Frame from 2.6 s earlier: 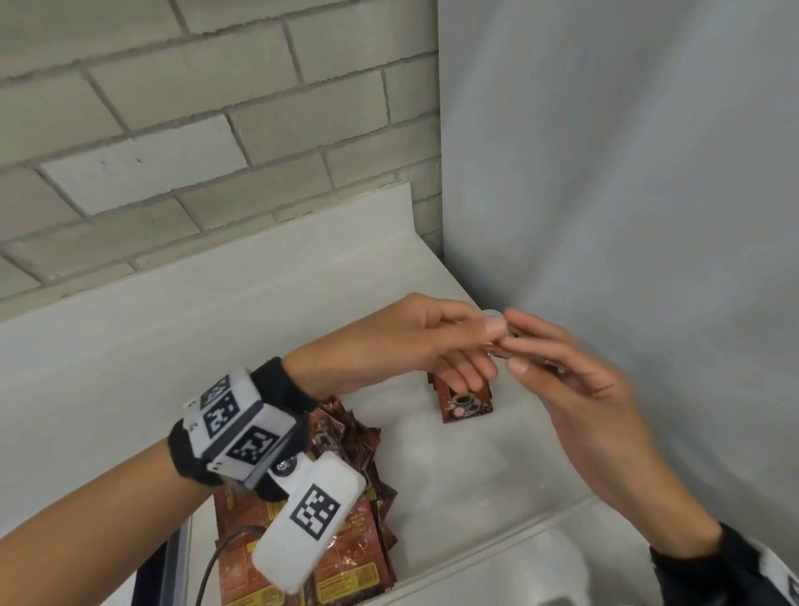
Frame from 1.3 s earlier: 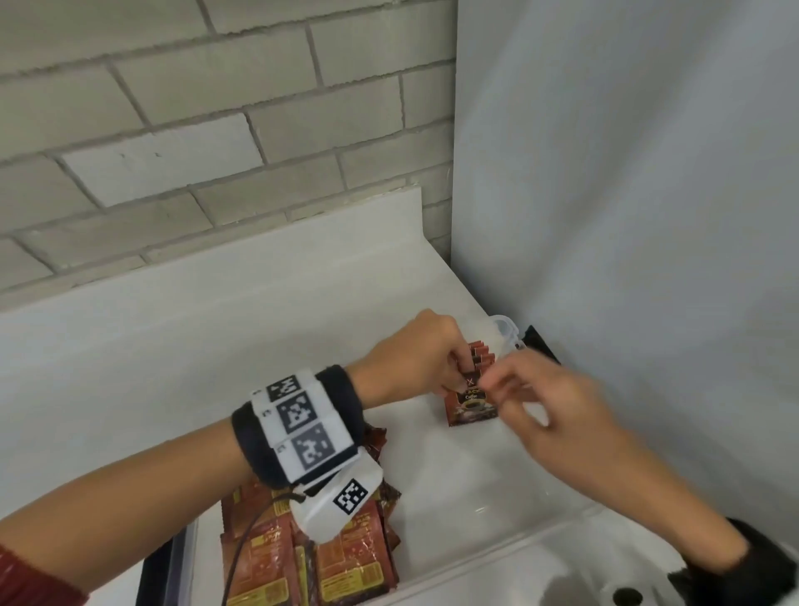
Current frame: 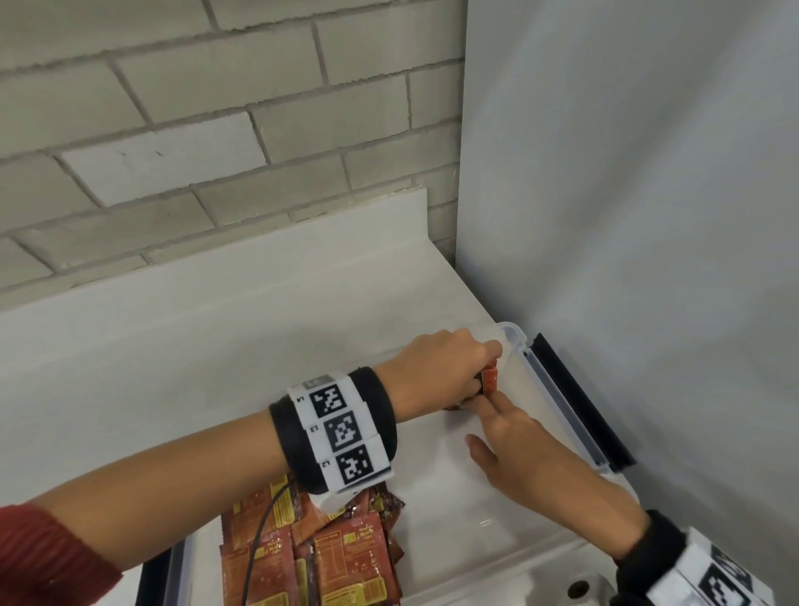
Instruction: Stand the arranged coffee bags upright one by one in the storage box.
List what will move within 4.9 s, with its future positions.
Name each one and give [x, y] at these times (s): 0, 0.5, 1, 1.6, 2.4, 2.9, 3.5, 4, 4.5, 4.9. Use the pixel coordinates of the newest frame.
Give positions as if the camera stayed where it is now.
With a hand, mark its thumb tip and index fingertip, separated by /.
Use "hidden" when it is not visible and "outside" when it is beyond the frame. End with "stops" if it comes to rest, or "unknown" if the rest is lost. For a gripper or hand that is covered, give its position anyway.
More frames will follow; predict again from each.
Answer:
red and black coffee sachet: [487, 380] [480, 385] [468, 389] [481, 387] [476, 384] [470, 380] [473, 381] [475, 383] stops
left hand: [476, 374]/[488, 361] [478, 372]/[501, 354] [435, 427]/[477, 410] [448, 425]/[478, 404] [460, 431]/[500, 407] [456, 424]/[484, 382] [464, 429]/[488, 387] [459, 424]/[495, 380] [463, 437]/[501, 401] [425, 430]/[434, 422]
right hand: [461, 427]/[452, 390] [461, 427]/[454, 393] [463, 416]/[458, 387] [477, 417]/[474, 395] [471, 411]/[489, 339] [460, 399]/[477, 358] [472, 413]/[474, 368] [472, 413]/[472, 366] [474, 414]/[469, 375] [477, 415]/[473, 377]

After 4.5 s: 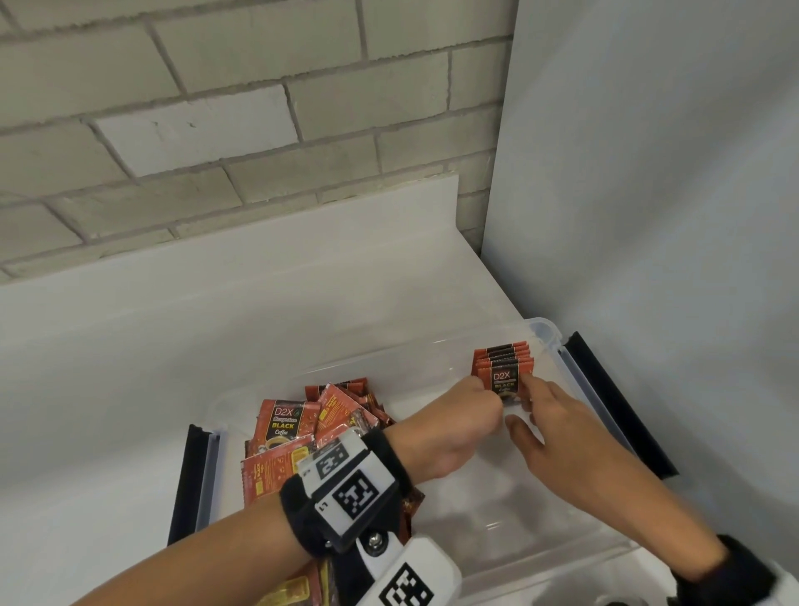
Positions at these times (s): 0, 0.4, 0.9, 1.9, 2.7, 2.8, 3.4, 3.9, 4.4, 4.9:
bunch of red-orange coffee sachets: hidden hidden [325, 483] [328, 529] [460, 425] [479, 410] [505, 348] [477, 394] [459, 381] [481, 394]
left hand: [491, 435]/[531, 400] [450, 425]/[458, 417] [350, 445]/[370, 408] [301, 558]/[328, 516] [438, 400]/[468, 379] [469, 386]/[486, 328] [510, 348]/[534, 336] [487, 397]/[513, 361] [471, 392]/[488, 356] [502, 393]/[505, 361]
right hand: [503, 412]/[498, 372] [506, 414]/[503, 374] [384, 516]/[385, 454] [340, 558]/[346, 525] [455, 431]/[462, 360] [477, 421]/[491, 349] [520, 362]/[522, 302] [527, 380]/[530, 339] [585, 362]/[603, 338] [520, 381]/[527, 338]

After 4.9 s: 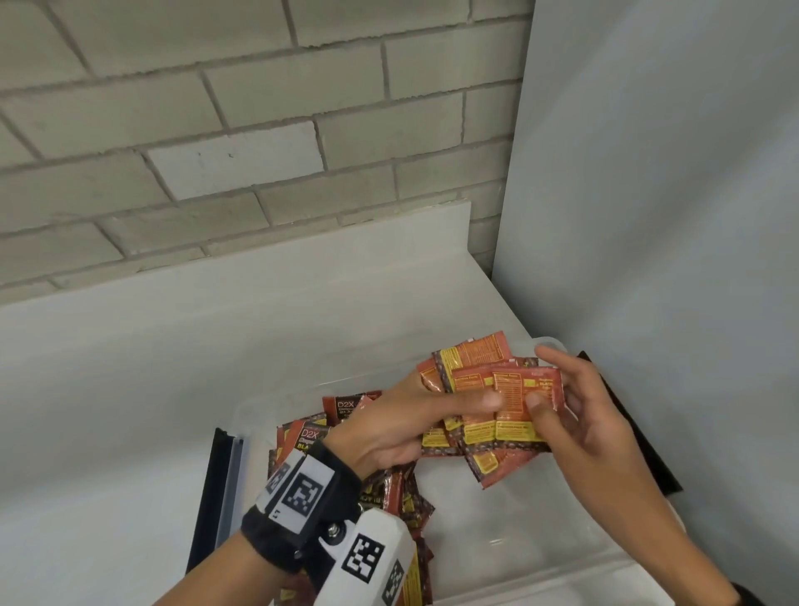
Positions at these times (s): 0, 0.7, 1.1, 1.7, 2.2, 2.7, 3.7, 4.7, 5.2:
bunch of red-orange coffee sachets: [491, 406] [494, 392] [499, 392] [491, 401] [484, 388] [482, 381] [489, 385] [485, 416] [495, 413]
left hand: [510, 405]/[514, 375] [482, 377]/[493, 351] [494, 380]/[504, 330] [484, 392]/[495, 340] [473, 382]/[482, 326] [463, 364]/[473, 324] [484, 373]/[488, 327] [476, 352]/[482, 377] [475, 370]/[472, 377]
right hand: [528, 395]/[535, 354] [542, 401]/[535, 366] [555, 379]/[535, 365] [536, 388]/[518, 373] [546, 402]/[517, 376] [561, 405]/[520, 373] [538, 383]/[515, 374] [542, 417]/[503, 388] [530, 392]/[505, 385]

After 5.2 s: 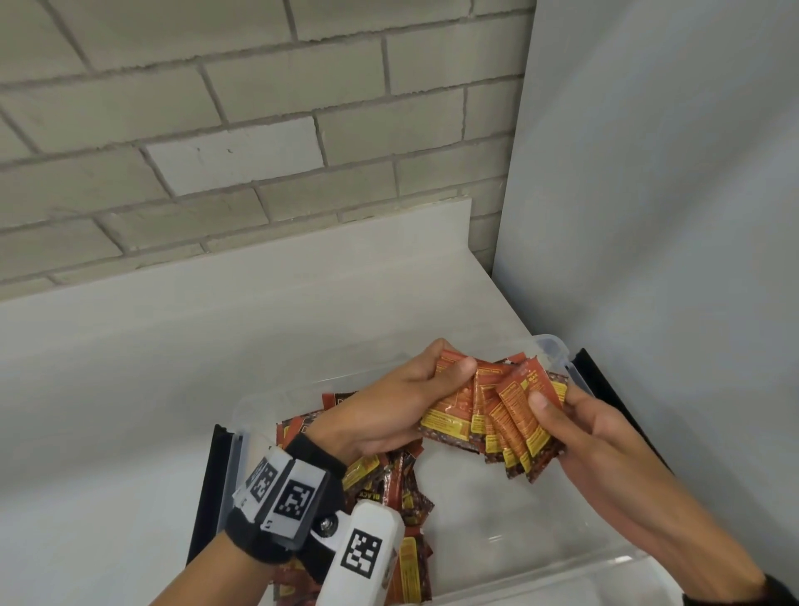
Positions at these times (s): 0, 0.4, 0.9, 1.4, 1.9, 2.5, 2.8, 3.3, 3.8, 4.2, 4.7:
bunch of red-orange coffee sachets: [494, 410] [505, 410] [511, 400] [524, 421] [555, 412] [535, 419] [541, 417] [548, 416] [538, 415] [548, 422] [548, 426]
left hand: [475, 367]/[472, 374] [507, 363]/[495, 367] [546, 372]/[520, 333] [524, 344]/[548, 351] [556, 491]/[621, 327] [552, 475]/[563, 322] [552, 484]/[562, 331] [558, 478]/[553, 344] [540, 465]/[551, 350] [534, 468]/[559, 353] [555, 492]/[572, 335]
right hand: [530, 389]/[505, 382] [533, 394]/[497, 378] [540, 380]/[496, 366] [537, 415]/[493, 367] [500, 388]/[521, 343] [561, 415]/[485, 400] [556, 441]/[482, 384] [553, 388]/[495, 371] [607, 410]/[495, 363] [575, 422]/[494, 384] [537, 459]/[489, 398]

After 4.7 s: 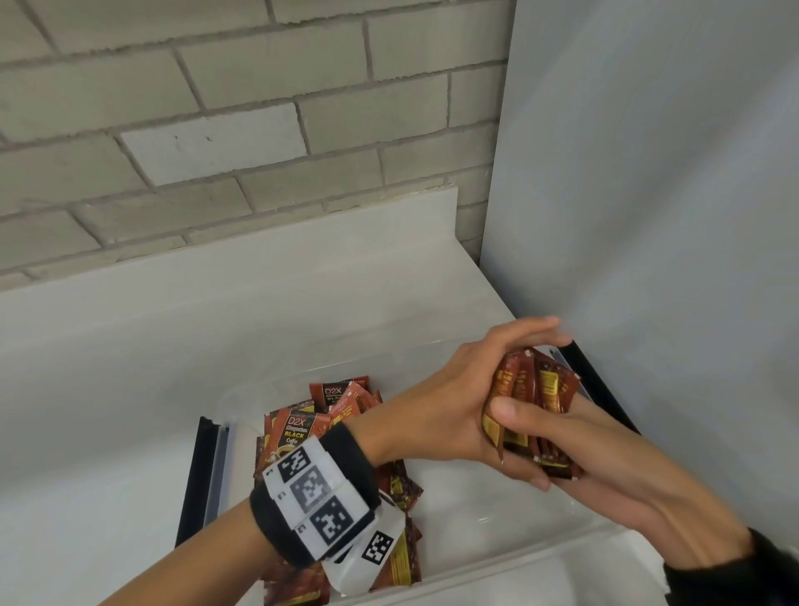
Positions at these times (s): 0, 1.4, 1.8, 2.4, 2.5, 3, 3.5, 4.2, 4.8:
bunch of red-orange coffee sachets: [531, 407] [545, 413] [553, 405] [567, 420] [566, 427] [592, 415] [633, 386] [624, 386] [610, 388]
red and black coffee sachet: hidden hidden [529, 376] [517, 371] [525, 391] [539, 377] [491, 377] [507, 387] [508, 389]
red and black coffee sachet: hidden hidden hidden hidden hidden hidden [628, 374] [619, 376] [600, 378]
left hand: [539, 472]/[554, 318] [552, 472]/[579, 350] [538, 401]/[533, 284] [489, 366]/[491, 357] [494, 376]/[499, 376] [483, 336]/[514, 345] [485, 364]/[510, 359] [499, 387]/[524, 387] [510, 380]/[523, 377]
right hand: [517, 437]/[473, 382] [515, 423]/[491, 396] [534, 442]/[493, 385] [609, 370]/[529, 366] [621, 361]/[505, 377] [585, 407]/[545, 343] [611, 359]/[626, 332] [633, 349]/[612, 330] [605, 369]/[593, 326]

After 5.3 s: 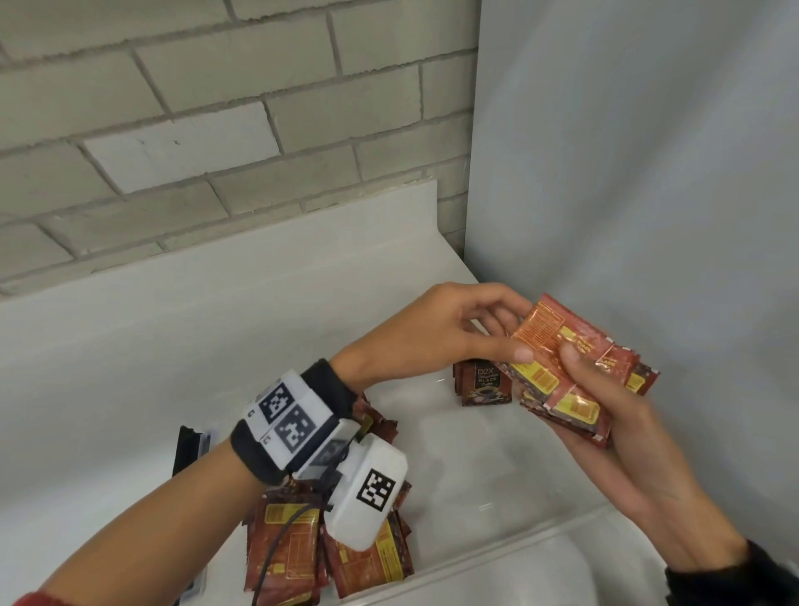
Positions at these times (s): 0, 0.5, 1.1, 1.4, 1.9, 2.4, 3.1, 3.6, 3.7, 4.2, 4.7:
bunch of red-orange coffee sachets: [584, 379] [567, 399] [589, 390] [600, 379] [614, 374] [612, 374] [598, 374] [587, 381] [584, 381] [575, 408] [595, 396]
red and black coffee sachet: [557, 346] [522, 372] [526, 370] [507, 363] [487, 380] [492, 386] [493, 385] [486, 390] stops
red and black coffee sachet: hidden hidden hidden [595, 377] [608, 370] [606, 369] [593, 370] [555, 358] [552, 355] [534, 371] [532, 365]
left hand: [526, 352]/[535, 323] [512, 352]/[519, 342] [512, 322]/[517, 295] [498, 353]/[513, 325] [490, 372]/[512, 372] [496, 378]/[509, 384] [507, 382]/[509, 383] [539, 350]/[542, 320] [536, 354]/[543, 318] [514, 353]/[546, 337] [483, 315]/[530, 326]
right hand: [566, 343]/[533, 311] [570, 367]/[521, 336] [555, 369]/[557, 327] [573, 353]/[578, 315] [613, 340]/[612, 314] [615, 342]/[610, 314] [604, 356]/[587, 317] [571, 352]/[558, 314] [568, 340]/[542, 311] [596, 367]/[533, 339] [560, 368]/[560, 336]

